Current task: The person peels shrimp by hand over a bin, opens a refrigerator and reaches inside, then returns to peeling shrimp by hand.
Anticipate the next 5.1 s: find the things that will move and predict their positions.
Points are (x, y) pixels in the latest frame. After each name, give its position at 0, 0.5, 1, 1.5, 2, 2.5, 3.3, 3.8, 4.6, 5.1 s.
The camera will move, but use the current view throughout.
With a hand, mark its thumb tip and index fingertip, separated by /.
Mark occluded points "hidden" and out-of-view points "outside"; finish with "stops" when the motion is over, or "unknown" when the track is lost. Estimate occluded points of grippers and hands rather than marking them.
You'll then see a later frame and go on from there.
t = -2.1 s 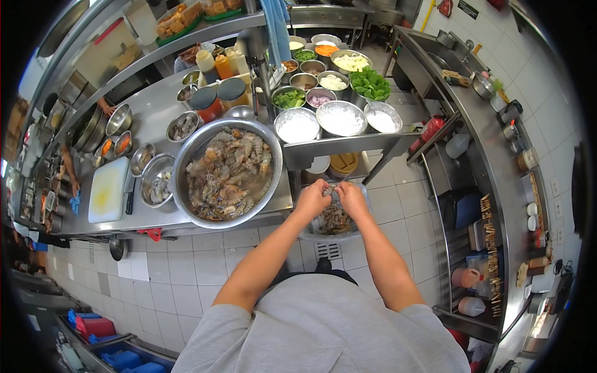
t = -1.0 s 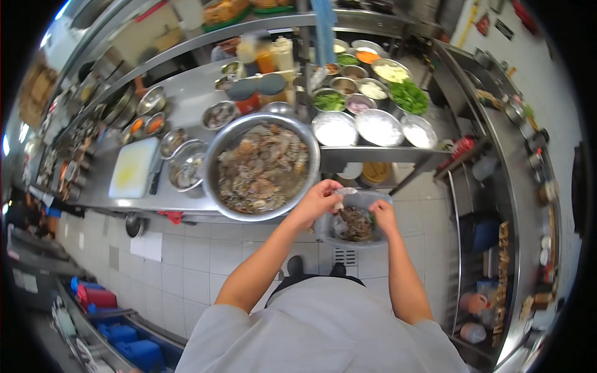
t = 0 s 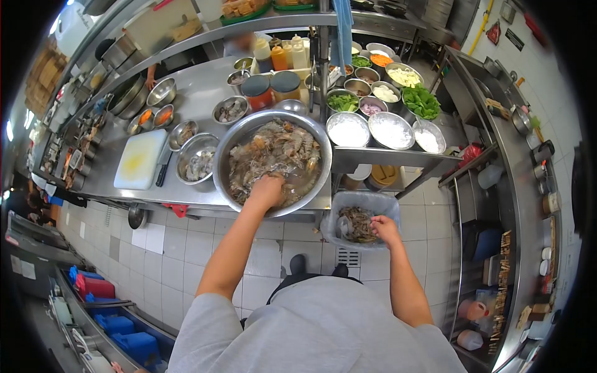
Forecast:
raw grey shrimp: hidden (290, 167) (365, 177) (373, 188) (375, 190) (366, 177) (371, 192) (362, 197) hidden hidden
left hand: (281, 195)/(281, 185) (286, 166)/(288, 162) (363, 184)/(367, 172) (369, 195)/(372, 181) (371, 197)/(374, 185) (372, 181)/(375, 175) (370, 196)/(363, 191) (364, 201)/(358, 195) (217, 152)/(212, 150) (266, 196)/(265, 189)
right hand: (373, 223)/(371, 219) (351, 193)/(350, 180) (365, 182)/(363, 182) (373, 193)/(375, 193) (376, 192)/(375, 192) (383, 191)/(382, 188) (377, 194)/(378, 192) (383, 197)/(383, 199) (369, 213)/(371, 202) (362, 215)/(363, 204)

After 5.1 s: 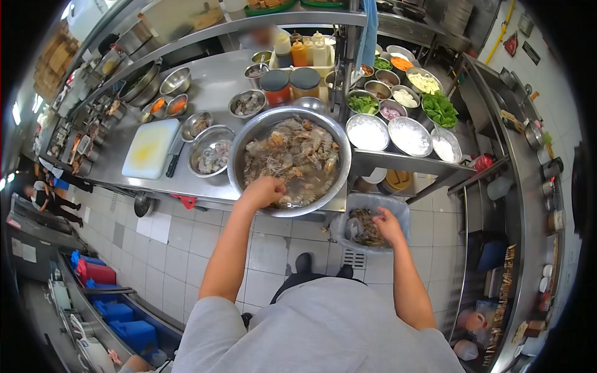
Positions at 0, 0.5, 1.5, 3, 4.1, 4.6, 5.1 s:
raw grey shrimp: hidden (293, 177) (386, 195) (385, 195) (384, 190) (385, 196) (377, 188)
left hand: (283, 195)/(282, 188) (293, 190)/(293, 181) (383, 202)/(388, 188) (385, 203)/(391, 197) (382, 186)/(383, 182) (383, 199)/(383, 191) (373, 190)/(376, 185)
right hand: (375, 219)/(378, 208) (373, 218)/(375, 207) (394, 196)/(389, 194) (391, 202)/(390, 205) (398, 198)/(393, 192) (395, 199)/(393, 200) (399, 211)/(402, 203)

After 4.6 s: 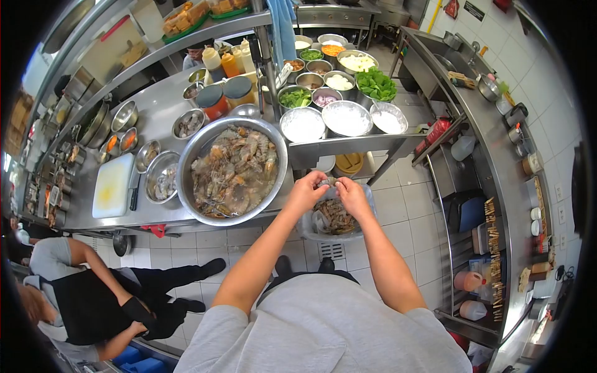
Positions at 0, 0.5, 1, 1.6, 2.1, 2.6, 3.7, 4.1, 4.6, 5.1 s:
raw grey shrimp: (327, 183) (316, 177) (317, 181) (234, 171) hidden hidden hidden hidden hidden hidden
raw grey shrimp: hidden hidden hidden hidden hidden (205, 181) (281, 169) (322, 175) (332, 179) (331, 178)
left hand: (326, 186)/(324, 178) (311, 179)/(315, 174) (316, 188)/(317, 177) (233, 181)/(232, 166) (203, 189)/(201, 185) (203, 185)/(199, 175) (269, 176)/(277, 160) (315, 182)/(317, 169) (331, 189)/(327, 175) (330, 188)/(331, 175)
right hand: (337, 183)/(337, 184) (351, 194)/(353, 186) (319, 183)/(320, 184) (328, 183)/(326, 182) (344, 208)/(345, 198) (327, 200)/(325, 192) (279, 174)/(285, 177) (321, 179)/(323, 181) (329, 184)/(333, 184) (335, 178)/(333, 180)

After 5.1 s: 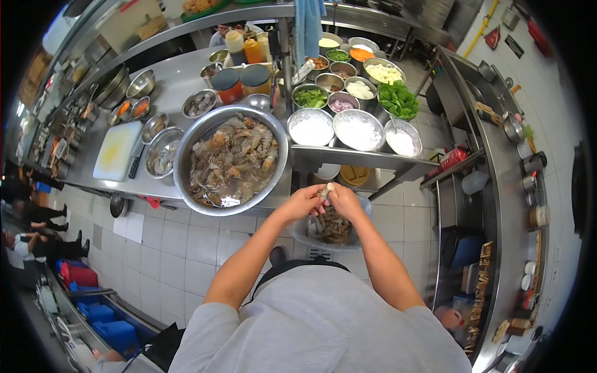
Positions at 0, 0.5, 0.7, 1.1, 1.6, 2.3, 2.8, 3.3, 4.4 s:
raw grey shrimp: (327, 189) (321, 185) (317, 184) (322, 188) (307, 201) (327, 193) (323, 196) (326, 194) (310, 193)
left hand: (323, 200)/(328, 187) (321, 188)/(327, 181) (316, 182)/(320, 180) (323, 185)/(319, 184) (306, 190)/(307, 192) (319, 189)/(316, 187) (323, 194)/(320, 192) (325, 195)/(323, 190) (308, 193)/(312, 190)
right hand: (331, 191)/(330, 191) (345, 199)/(344, 193) (341, 198)/(341, 184) (327, 194)/(328, 180) (310, 199)/(309, 195) (341, 194)/(340, 190) (327, 201)/(328, 196) (333, 192)/(329, 192) (350, 216)/(350, 210)

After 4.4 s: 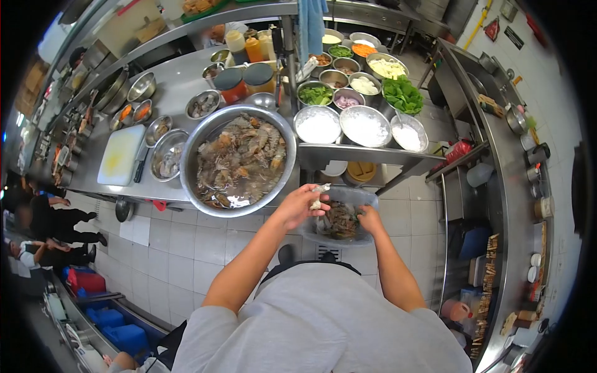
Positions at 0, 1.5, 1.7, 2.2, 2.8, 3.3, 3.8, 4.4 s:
left hand: (319, 192)/(322, 188) (221, 173)/(219, 167) (216, 170)/(215, 168) (223, 166)/(220, 167) (225, 164)/(225, 160) (252, 167)/(253, 157) (238, 176)/(238, 168) (275, 185)/(276, 174)
right hand: (359, 212)/(359, 206) (356, 223)/(356, 219) (356, 222)/(357, 217) (355, 219)/(354, 215) (357, 223)/(356, 219) (362, 226)/(362, 223) (361, 229)/(360, 226) (365, 237)/(366, 235)

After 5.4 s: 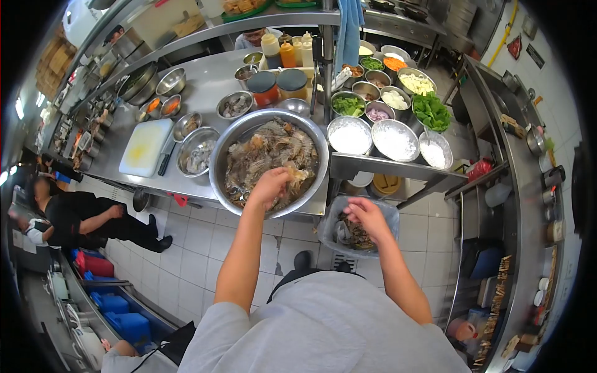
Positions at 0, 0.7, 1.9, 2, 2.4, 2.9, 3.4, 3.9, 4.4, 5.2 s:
raw grey shrimp: (296, 174) (342, 187) (379, 200) (380, 200) (383, 200) (373, 206) (368, 201) (378, 197) (378, 202) (380, 212)
left hand: (291, 176)/(295, 175) (322, 205)/(329, 194) (373, 204)/(378, 189) (375, 207)/(380, 193) (381, 210)/(387, 201) (369, 217)/(375, 204) (363, 210)/(366, 200) (372, 207)/(373, 193) (376, 216)/(380, 195) (369, 212)/(384, 189)
right hand: (352, 206)/(348, 201) (355, 193)/(350, 194) (376, 202)/(378, 202) (377, 203)/(380, 203) (385, 200)/(382, 203) (395, 193)/(395, 197) (389, 208)/(389, 205) (380, 203)/(384, 201) (390, 202)/(388, 196) (382, 202)/(379, 205)

